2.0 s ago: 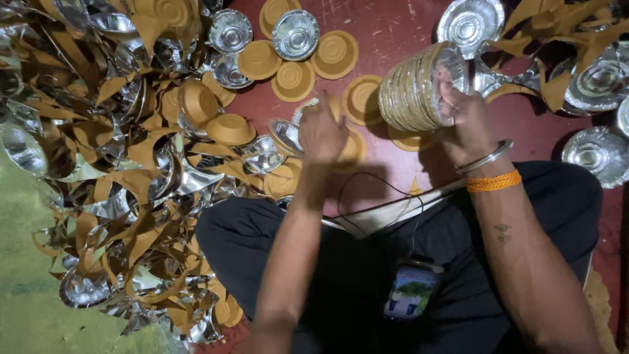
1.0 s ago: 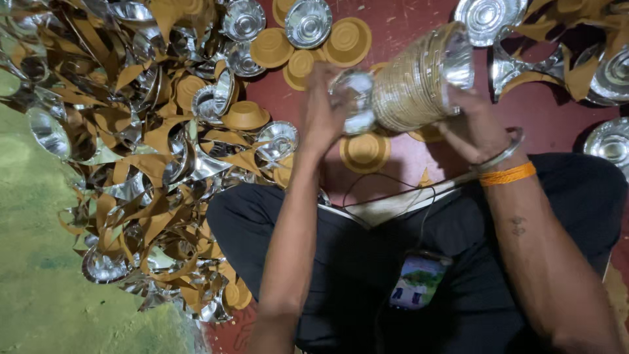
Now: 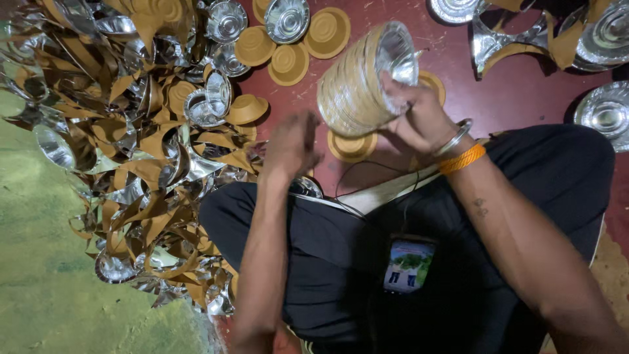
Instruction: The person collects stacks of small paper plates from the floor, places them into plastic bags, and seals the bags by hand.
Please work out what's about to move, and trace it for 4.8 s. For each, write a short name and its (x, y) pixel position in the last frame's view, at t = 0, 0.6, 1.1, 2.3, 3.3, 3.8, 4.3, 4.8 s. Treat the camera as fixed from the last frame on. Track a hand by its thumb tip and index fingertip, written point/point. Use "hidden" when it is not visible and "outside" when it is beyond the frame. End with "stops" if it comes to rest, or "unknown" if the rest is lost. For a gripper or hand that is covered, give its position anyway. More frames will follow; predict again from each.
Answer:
tall stack of foil-lined paper plates: (368, 79) (387, 57) (384, 63) (390, 56) (455, 17) (400, 28) (432, 5) outside
small brown paper plate: (352, 144) (352, 144) (352, 144) (352, 144) (424, 113) hidden hidden hidden
small brown paper plate: (356, 82) (356, 82) (356, 82) (356, 82) (356, 82) (342, 84) hidden hidden
small brown paper plate: (262, 8) (262, 8) (262, 8) (262, 8) (262, 8) (262, 8) (262, 8) (361, 52)
small silver foil plate: (287, 19) (287, 19) (287, 19) (287, 19) (287, 19) (287, 19) (289, 25) (370, 90)
small silver foil plate: (226, 21) (226, 21) (226, 21) (226, 21) (226, 21) (226, 21) (230, 22) (311, 53)
small silver foil plate: (231, 59) (231, 59) (231, 59) (231, 59) (231, 59) (231, 59) (231, 59) (295, 94)
left hand: (317, 149)/(309, 124) (308, 176)/(295, 130) (316, 131)/(309, 99) (321, 166)/(331, 157) (423, 123)/(418, 72) (333, 60)/(351, 43) (287, 12)/outside (367, 77)/(340, 37)
right hand: (389, 77)/(362, 74) (404, 51)/(396, 67) (397, 59)/(381, 63) (397, 57)/(382, 69) (502, 4)/(486, 14) (461, 11)/(428, 8) (449, 6)/(427, 10) outside

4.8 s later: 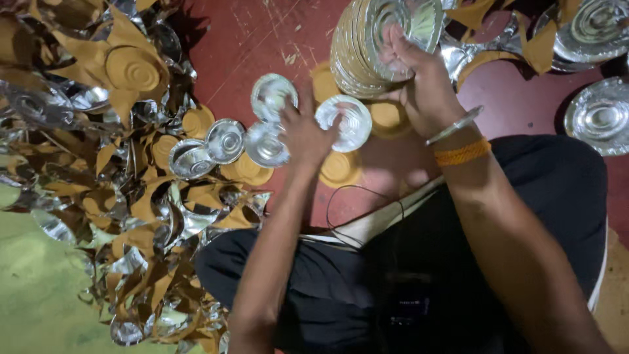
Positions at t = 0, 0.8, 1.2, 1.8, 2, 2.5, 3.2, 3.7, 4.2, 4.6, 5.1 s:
tall stack of foil-lined paper plates: (383, 44) (365, 114) (396, 82) (399, 84) (404, 81) (424, 60) (376, 107) (350, 116) (361, 97) (372, 90) (326, 143)
small brown paper plate: (339, 167) (339, 167) (339, 167) (322, 155) (312, 149) (361, 102) hidden hidden hidden hidden hidden
small brown paper plate: (248, 167) (248, 167) (248, 167) (248, 167) (248, 167) (248, 167) (248, 167) (228, 198) (335, 176) (312, 151) hidden
small brown paper plate: (326, 83) (362, 121) (362, 121) (362, 121) (362, 121) (380, 111) hidden hidden hidden hidden hidden
small silver foil plate: (266, 144) (297, 171) (337, 149) (338, 166) (326, 160) (389, 111) hidden hidden hidden hidden hidden
small silver foil plate: (225, 141) (225, 141) (225, 141) (225, 141) (225, 141) (225, 141) (225, 141) (209, 167) (343, 144) hidden hidden
left hand: (337, 113)/(299, 79) (270, 158)/(263, 149) (347, 157)/(326, 124) (357, 179)/(326, 139) (341, 170)/(313, 140) (392, 125)/(373, 83) (307, 169)/(311, 130) (275, 155)/(235, 144) (359, 179)/(323, 153) (326, 151)/(302, 134) (287, 147)/(281, 134)
right hand: (400, 26)/(380, 46) (367, 102)/(384, 118) (416, 62)/(407, 53) (421, 61)/(407, 58) (438, 51)/(423, 50) (486, 21)/(462, 36) (435, 80)/(390, 70) (379, 100)/(377, 119) (393, 77)/(379, 84) (414, 70)/(393, 78) (339, 133)/(328, 127)

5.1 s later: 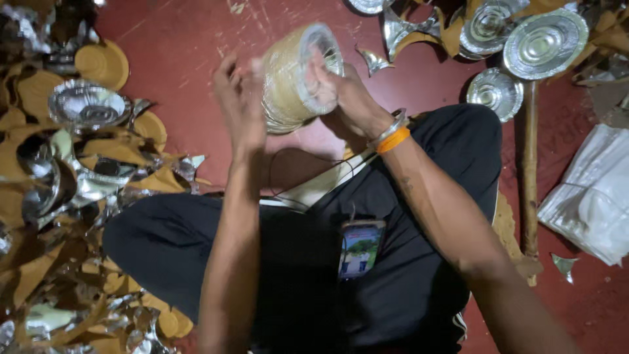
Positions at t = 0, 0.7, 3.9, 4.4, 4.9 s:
tall stack of foil-lined paper plates: (298, 79) (312, 93) hidden (303, 124) (321, 115)
smartphone: (360, 249) (383, 254) (393, 223) (372, 251) (382, 249)
left hand: (259, 69)/(249, 59) (304, 75)/(290, 63) unknown
right hand: (317, 68)/(302, 65) (402, 225)/(400, 215) (406, 191)/(399, 178) (379, 232)/(376, 200) (394, 212)/(383, 204)

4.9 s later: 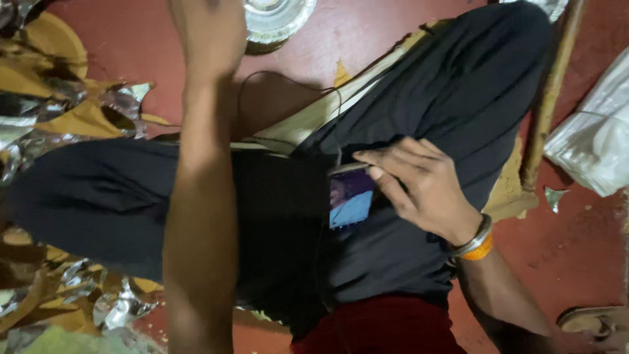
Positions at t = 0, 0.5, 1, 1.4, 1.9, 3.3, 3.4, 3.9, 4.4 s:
tall stack of foil-lined paper plates: (275, 18) outside outside outside outside outside outside outside outside
smartphone: (351, 197) (342, 206) stops
right hand: (372, 166)/(359, 154) outside (560, 22)/(546, 37) (525, 37)/(539, 25) outside outside outside outside outside

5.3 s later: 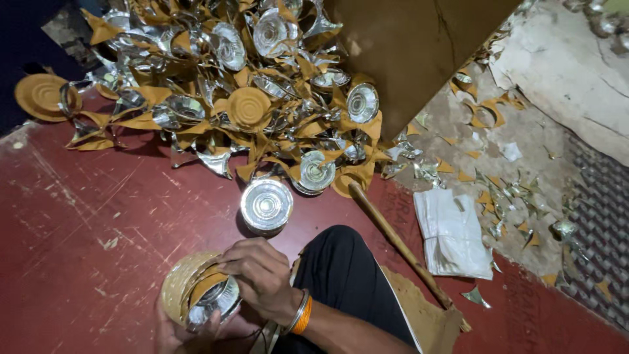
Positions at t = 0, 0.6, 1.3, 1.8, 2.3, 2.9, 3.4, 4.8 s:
tall stack of foil-lined paper plates: (201, 292) (156, 306) (90, 331) (94, 329) (93, 332) (95, 329) (101, 330) (85, 322)
left hand: (222, 304)/(195, 262) (173, 287)/(146, 268) (134, 321)/(54, 317) (135, 318)/(50, 320) (134, 318)/(49, 321) (136, 315)/(49, 319) (159, 325)/(67, 311) (238, 302)/(236, 294)
right hand: (221, 268)/(225, 266) (214, 291)/(207, 287) (196, 294)/(161, 295) (188, 298)/(163, 304) (176, 309)/(168, 308) (175, 304)/(163, 302) (178, 302)/(173, 296) (415, 213)/(411, 211)

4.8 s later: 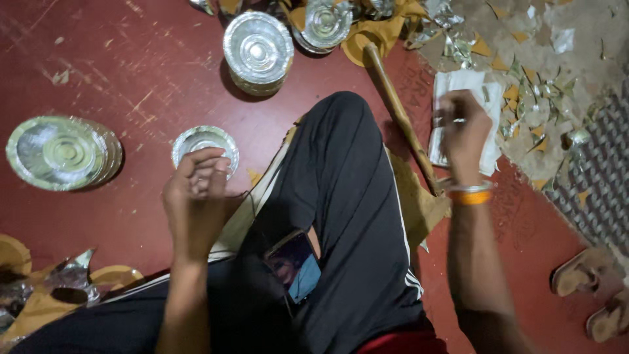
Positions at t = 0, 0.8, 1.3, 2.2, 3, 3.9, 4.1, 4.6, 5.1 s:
short stack of foil-lined paper plates: (204, 152) (138, 182) (138, 182) (138, 182) (87, 171) (121, 226) (129, 212) (112, 132) (163, 151)
clear plastic bag: (466, 120) (336, 113) (171, 173) (157, 145) (159, 144) (168, 181) (169, 180) (134, 144) (186, 149)
left hand: (223, 164)/(221, 154) (220, 156)/(237, 149) (153, 153)/(134, 138) (120, 142)/(134, 132) (118, 153)/(96, 143) (128, 154)/(126, 147) (131, 145)/(129, 148) (100, 155)/(96, 155) (187, 150)/(188, 154)
right hand: (450, 108)/(446, 105) (326, 160)/(331, 146) (156, 149)/(158, 137) (195, 153)/(168, 101) (193, 136)/(182, 122) (172, 178)/(152, 157) (162, 155)/(155, 144) (183, 180)/(184, 176) (192, 148)/(183, 132)

